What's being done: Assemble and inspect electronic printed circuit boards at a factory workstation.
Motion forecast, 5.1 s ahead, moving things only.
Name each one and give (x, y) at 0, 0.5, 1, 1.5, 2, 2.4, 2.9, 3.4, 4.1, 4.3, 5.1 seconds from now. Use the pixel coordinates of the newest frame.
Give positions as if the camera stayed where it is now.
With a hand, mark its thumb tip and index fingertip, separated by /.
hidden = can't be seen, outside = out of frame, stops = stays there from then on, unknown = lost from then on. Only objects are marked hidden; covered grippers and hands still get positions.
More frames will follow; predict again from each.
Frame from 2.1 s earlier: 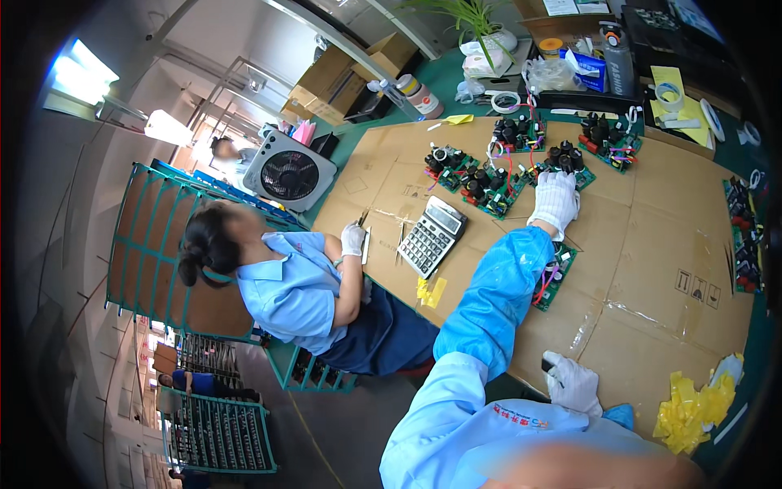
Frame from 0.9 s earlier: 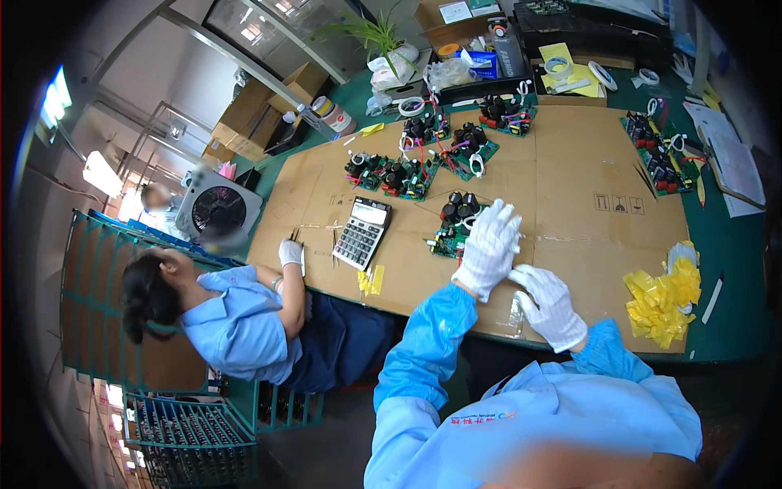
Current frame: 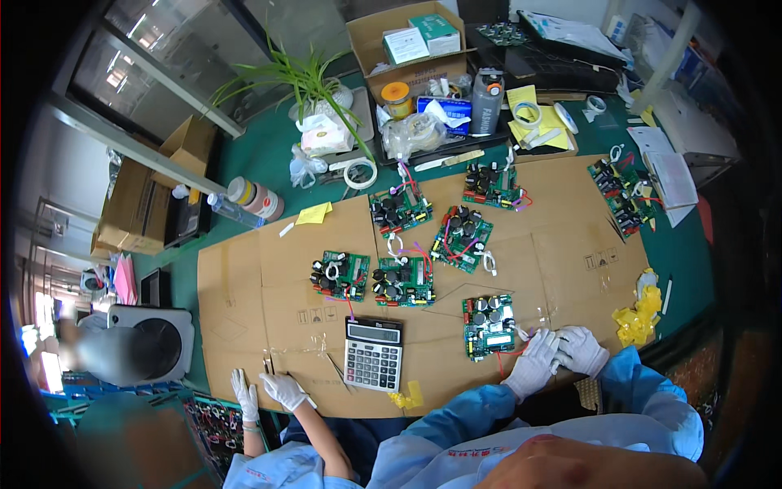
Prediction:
white printed paper strip: hidden hidden hidden hidden hidden hidden hidden (497, 56) (517, 305) (510, 323) (508, 360)
white fabric work glove: (582, 351) (513, 344) (489, 332) (466, 256) (478, 273) (474, 270) (476, 271) (479, 269) (521, 358) (519, 365) (513, 392)
left hand: (555, 363)/(556, 339) (471, 318)/(481, 303) (423, 285)/(425, 290) (423, 228)/(426, 233) (449, 247)/(451, 246) (450, 245)/(449, 247) (456, 246)/(453, 243) (449, 233)/(451, 236) (519, 307)/(517, 305) (525, 342)/(518, 325) (501, 370)/(499, 359)
right hand: (558, 355)/(556, 340) (483, 337)/(470, 321) (477, 341)/(460, 312) (571, 142)/(556, 136) (463, 90)/(455, 91) (463, 108)/(458, 105) (470, 102)/(461, 100) (501, 51)/(497, 54) (527, 309)/(527, 307) (522, 326)/(521, 324) (517, 358)/(523, 354)

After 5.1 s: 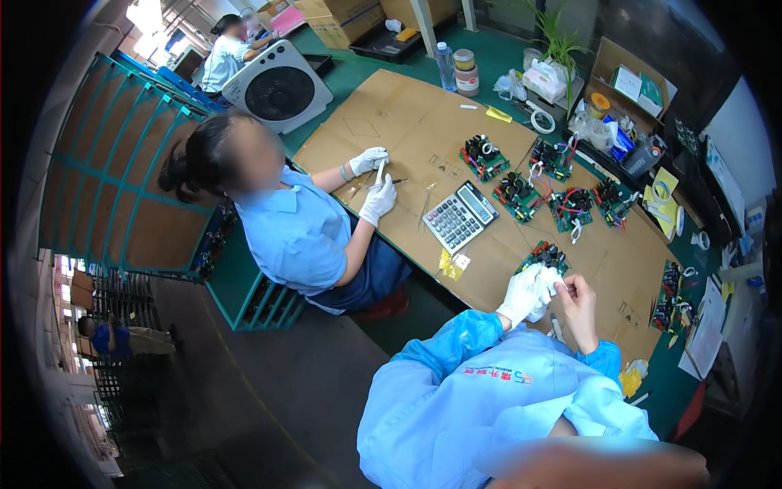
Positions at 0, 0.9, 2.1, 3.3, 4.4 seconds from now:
white printed paper strip: (553, 280) (578, 259) (577, 269) (553, 264) (585, 286)
white fabric work glove: (538, 306) (539, 299) (539, 300) (533, 305) (531, 289)
left hand: (549, 276)/(549, 276) (546, 265)/(550, 261) (546, 273)/(545, 254) (506, 246)/(521, 243) (498, 253)/(506, 255)
right hand: (559, 285)/(563, 288) (583, 261)/(581, 253) (571, 269)/(567, 260) (578, 279)/(574, 278) (631, 311)/(630, 304)

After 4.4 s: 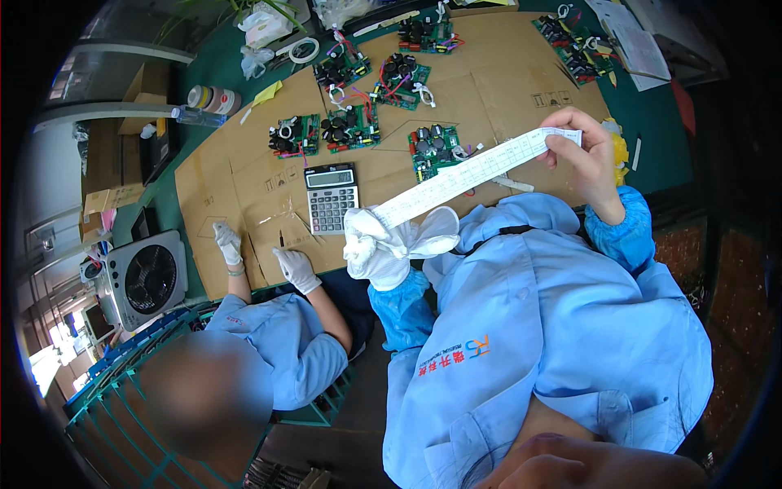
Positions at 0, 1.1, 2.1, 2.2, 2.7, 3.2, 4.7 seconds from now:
white printed paper strip: (470, 174) (469, 176) (476, 171) (475, 171) (473, 169) (454, 160) (430, 162)
white fabric work glove: (426, 233) (422, 237) (424, 231) (424, 231) (425, 229) (420, 220) (408, 217)
left hand: (363, 249)/(372, 237) (371, 263)/(390, 247) (371, 257)/(387, 243) (370, 257)/(386, 243) (354, 249)/(376, 240) (342, 227)/(365, 223) (324, 225)/(362, 221)

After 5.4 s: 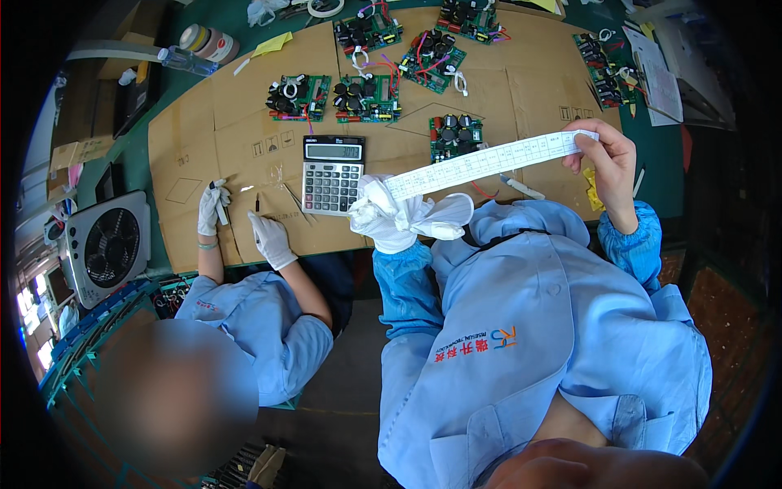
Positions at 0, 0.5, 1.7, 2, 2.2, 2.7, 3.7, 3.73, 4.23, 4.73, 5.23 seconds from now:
white printed paper strip: (484, 164) (479, 165) (416, 169) (425, 164) (430, 162) (440, 151) outside outside outside outside outside
white fabric work glove: (441, 216) (437, 216) (433, 218) (437, 219) (437, 220) (437, 211) (482, 149) (480, 150) (481, 136) (488, 141) (487, 134)
left hand: (341, 213)/(383, 213) (343, 213)/(380, 214) (347, 195)/(366, 202) (357, 194)/(375, 200) (361, 193)/(379, 196) (368, 182)/(385, 184) (486, 123)/(500, 126) (486, 120)/(500, 123) (479, 113)/(497, 119) (486, 117)/(502, 129) (483, 111)/(500, 122)

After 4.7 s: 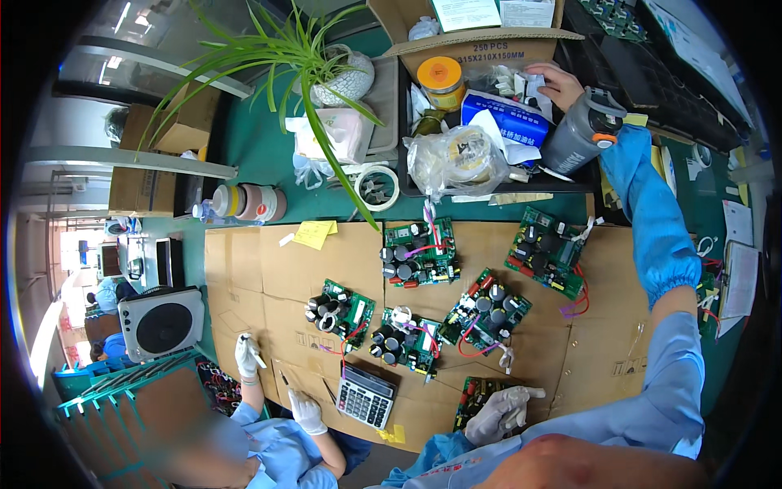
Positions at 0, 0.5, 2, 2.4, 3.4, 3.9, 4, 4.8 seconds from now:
white fabric work glove: (513, 418) (515, 414) (488, 475) (500, 485) (512, 456) (523, 462) (523, 466) (514, 466)
left hand: (521, 396)/(538, 396) (520, 391)/(538, 392) (447, 469)/(458, 456) outside/(456, 484) (535, 464)/(527, 464) (524, 479)/(518, 478) (517, 477)/(509, 476) (530, 475)/(524, 476)
right hand: (540, 91)/(524, 69) (558, 65)/(542, 57) (507, 472)/(502, 467) (519, 484)/(514, 465) (536, 462)/(526, 455) (533, 470)/(522, 452) stops

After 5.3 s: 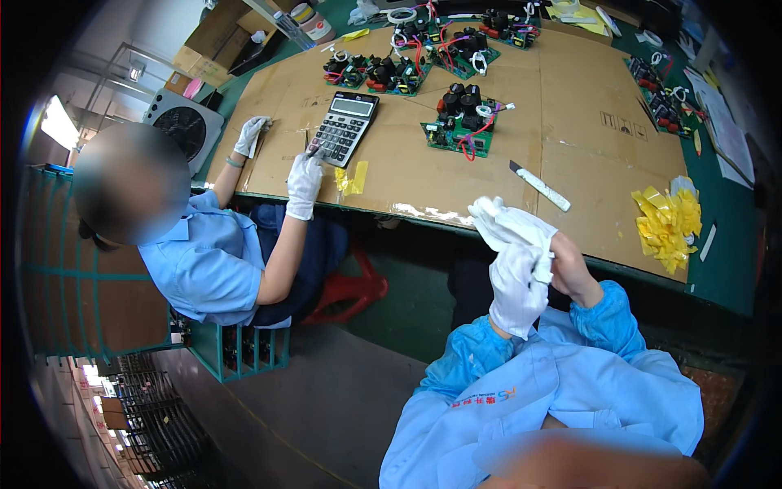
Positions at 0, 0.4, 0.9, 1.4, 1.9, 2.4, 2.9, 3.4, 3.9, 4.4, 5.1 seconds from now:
white utility knife: (541, 187) (541, 187) (541, 187) (541, 187) (541, 187) (541, 187) (541, 187) (541, 187) (541, 187) (541, 187) (567, 198)
long green double circuit board panel: (661, 97) (661, 97) (661, 97) (661, 97) (661, 97) (652, 85) (673, 86) (683, 80) (583, 110) (570, 128) (570, 128)
white fabric work glove: (516, 230) (527, 222) (557, 213) (560, 195) (675, 132) (669, 122) (687, 103) (727, 118) (610, 128) (553, 201) (592, 217)
left hand: (544, 260)/(542, 253) (563, 291)/(571, 274) (571, 293)/(583, 273) (540, 244)/(547, 224) (472, 158)/(434, 115) (478, 140)/(448, 107) (484, 135)/(460, 110) (486, 130)/(479, 116) (453, 150)/(448, 148) (440, 150)/(432, 145) (478, 164)/(454, 144)
right hand: (538, 241)/(513, 215) (514, 205)/(495, 186) (536, 193)/(518, 171) (541, 192)/(536, 169) (659, 121)/(661, 104) (650, 104)/(660, 93) (668, 78)/(669, 82) (707, 91)/(701, 69) (581, 120)/(581, 114) (534, 194)/(524, 164) (562, 199)/(558, 180)

